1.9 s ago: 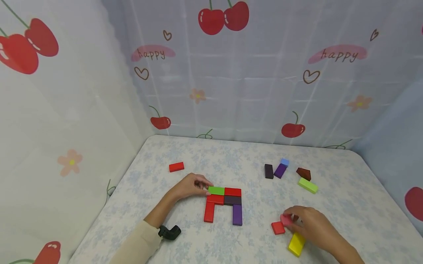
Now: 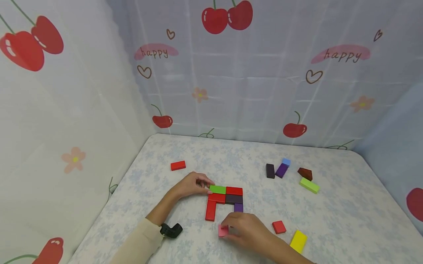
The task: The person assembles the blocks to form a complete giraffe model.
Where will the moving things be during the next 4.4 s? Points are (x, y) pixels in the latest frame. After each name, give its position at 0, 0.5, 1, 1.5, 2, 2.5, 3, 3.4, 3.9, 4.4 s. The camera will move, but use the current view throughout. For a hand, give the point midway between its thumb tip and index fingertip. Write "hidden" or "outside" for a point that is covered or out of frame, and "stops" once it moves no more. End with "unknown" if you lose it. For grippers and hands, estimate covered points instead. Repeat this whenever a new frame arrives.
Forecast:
pink square block: (223, 230) (217, 231) (215, 230) (211, 229) (208, 226) stops
right hand: (224, 234) (218, 235) (220, 234) (216, 233) (213, 231) (213, 229) (228, 222) (256, 215) (277, 224) (277, 231)

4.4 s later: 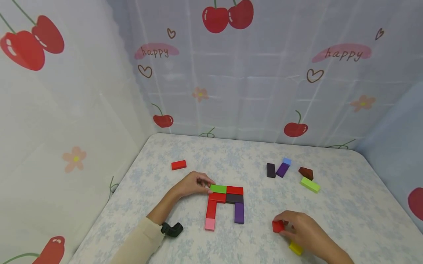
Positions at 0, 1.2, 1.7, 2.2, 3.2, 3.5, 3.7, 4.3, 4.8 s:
red square block: (278, 227) (245, 234) (241, 230) stops
right hand: (278, 230) (249, 239) (243, 234) (242, 232) (251, 228) (270, 226) (281, 226) (300, 237) (298, 245)

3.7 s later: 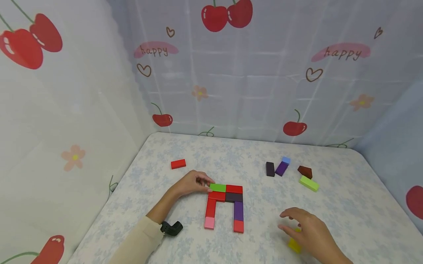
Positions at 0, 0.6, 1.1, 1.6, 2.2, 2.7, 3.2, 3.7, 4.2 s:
yellow rectangular block: (295, 243) (298, 241) (298, 239) (295, 237) (275, 213) (258, 198) (250, 191) stops
right hand: (280, 224) (298, 235) (297, 243) (295, 240) (275, 219) (259, 203) (251, 195) stops

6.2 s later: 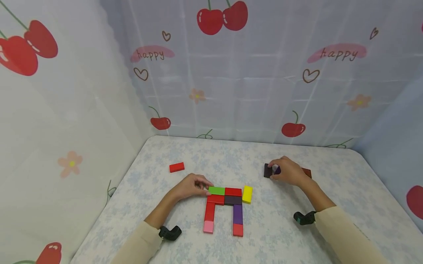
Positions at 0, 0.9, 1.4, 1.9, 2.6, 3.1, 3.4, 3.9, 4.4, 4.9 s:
dark brown rectangular block: (268, 171) (256, 177) (255, 179) (251, 180) stops
right hand: (271, 173) (259, 180) (258, 178) (255, 178) (253, 179) (253, 180) (253, 180) (273, 168) (282, 171) (275, 171)

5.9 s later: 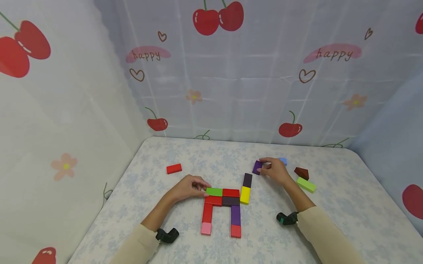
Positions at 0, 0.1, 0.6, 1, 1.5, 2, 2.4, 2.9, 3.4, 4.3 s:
right hand: (260, 165) (259, 165) (255, 165) (254, 166) (253, 166) (253, 166) (253, 166) (254, 165) (280, 166) (311, 180)

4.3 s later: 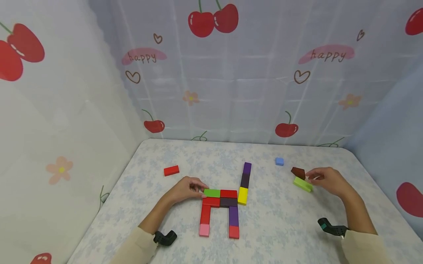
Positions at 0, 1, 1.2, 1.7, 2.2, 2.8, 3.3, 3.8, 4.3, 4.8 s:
lime green rectangular block: (303, 184) (294, 185) (294, 185) (292, 184) (287, 182) (275, 172) (264, 160) (259, 158) (256, 157) (251, 157)
right hand: (308, 179) (297, 186) (297, 187) (293, 186) (289, 183) (277, 174) (266, 163) (261, 160) (258, 158) (253, 157)

